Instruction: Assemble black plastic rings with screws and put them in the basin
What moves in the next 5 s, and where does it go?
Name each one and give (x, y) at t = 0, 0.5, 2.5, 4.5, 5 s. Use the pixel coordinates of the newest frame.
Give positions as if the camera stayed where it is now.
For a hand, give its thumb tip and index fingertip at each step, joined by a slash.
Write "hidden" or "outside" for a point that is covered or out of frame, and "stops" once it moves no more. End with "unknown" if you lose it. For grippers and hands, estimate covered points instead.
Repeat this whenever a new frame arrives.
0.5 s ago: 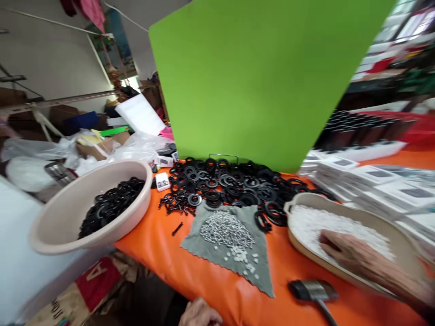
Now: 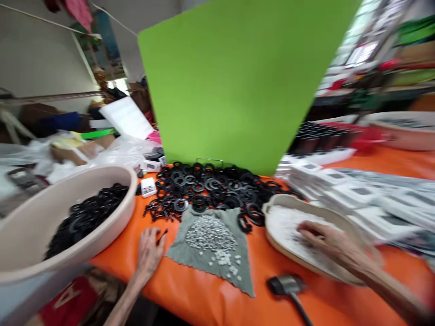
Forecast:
black plastic pin: (162, 237) (163, 235) (174, 270) hidden hidden
black plastic ring: (180, 206) (180, 206) (180, 206) (183, 203) (190, 278)
left hand: (165, 234)/(164, 233) (165, 235)/(161, 233) (174, 270)/(177, 280) (183, 208)/(186, 206) (181, 260)/(184, 270)
right hand: (294, 222)/(295, 226) (290, 238)/(290, 234) unknown

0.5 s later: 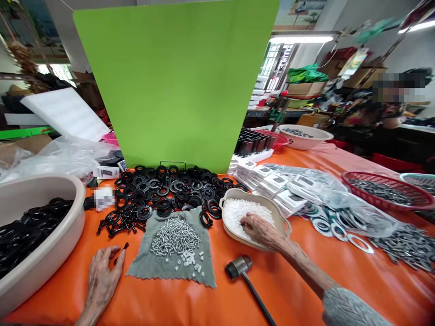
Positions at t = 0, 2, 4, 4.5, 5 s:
black plastic pin: (121, 254) (130, 296) hidden hidden (174, 313)
black plastic ring: (143, 213) (143, 213) (146, 211) (152, 296) (159, 298)
left hand: (125, 253)/(120, 252) (131, 295)/(137, 304) (146, 217)/(149, 215) (142, 278)/(147, 288) (158, 315)/(160, 285)

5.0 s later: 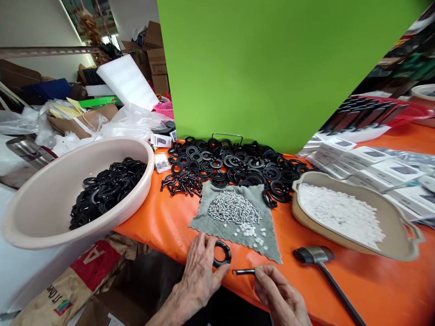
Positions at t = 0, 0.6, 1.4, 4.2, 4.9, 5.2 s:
black plastic pin: (245, 272) (228, 260) (222, 253) (230, 263) (231, 266) (224, 262)
black plastic ring: (221, 254) (219, 252) (220, 255) (229, 267) (230, 267) (224, 266)
left hand: (220, 266)/(219, 244) (226, 262)/(230, 263) (217, 253)/(224, 256) (232, 263)/(229, 271) (231, 268)/(230, 273) (226, 263)/(225, 269)
right hand: (254, 267)/(252, 275) (236, 256)/(233, 265) (234, 256)/(227, 264) unknown

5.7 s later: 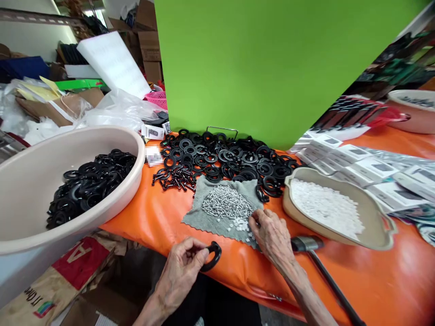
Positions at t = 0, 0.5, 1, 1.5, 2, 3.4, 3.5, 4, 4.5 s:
black plastic pin: (209, 249) (209, 253) (205, 259) (208, 255) (207, 241) (204, 247) (205, 247) (205, 247) (204, 250)
black plastic ring: (211, 256) (211, 259) (213, 265) (211, 260) (207, 245) (205, 253) (205, 253) (207, 255) (204, 257)
small silver screw: hidden (231, 255) (215, 255) (213, 253) (210, 240) hidden hidden hidden hidden
left hand: (210, 248)/(210, 256) (210, 252)/(210, 259) (209, 259)/(212, 265) (209, 260)/(216, 262) (205, 244)/(211, 247) (203, 240)/(205, 251) (204, 241)/(206, 251) (204, 244)/(206, 254) (201, 248)/(205, 255)
right hand: (253, 217)/(252, 223) (236, 255)/(240, 268) (228, 264)/(230, 274) (225, 262)/(224, 271) (225, 240)/(220, 236) (229, 229)/(227, 237) (230, 229)/(227, 236) (220, 249)/(222, 261) (218, 257)/(209, 244)

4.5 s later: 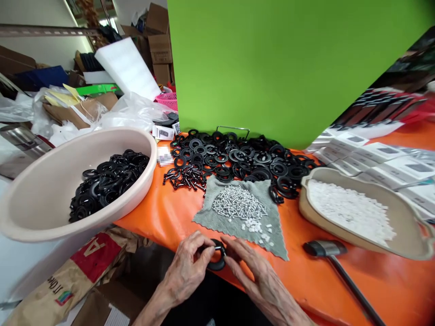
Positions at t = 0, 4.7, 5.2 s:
left hand: (213, 246)/(216, 253) (220, 252)/(217, 256) (220, 248)/(220, 247)

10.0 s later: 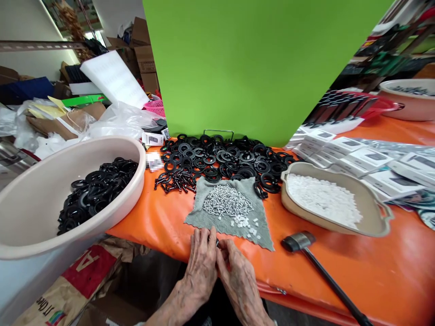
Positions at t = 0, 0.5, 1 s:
black plastic ring: (217, 244) (210, 244) (207, 248)
left hand: (209, 253)/(214, 230) (206, 253)/(215, 237) (205, 241)/(208, 248)

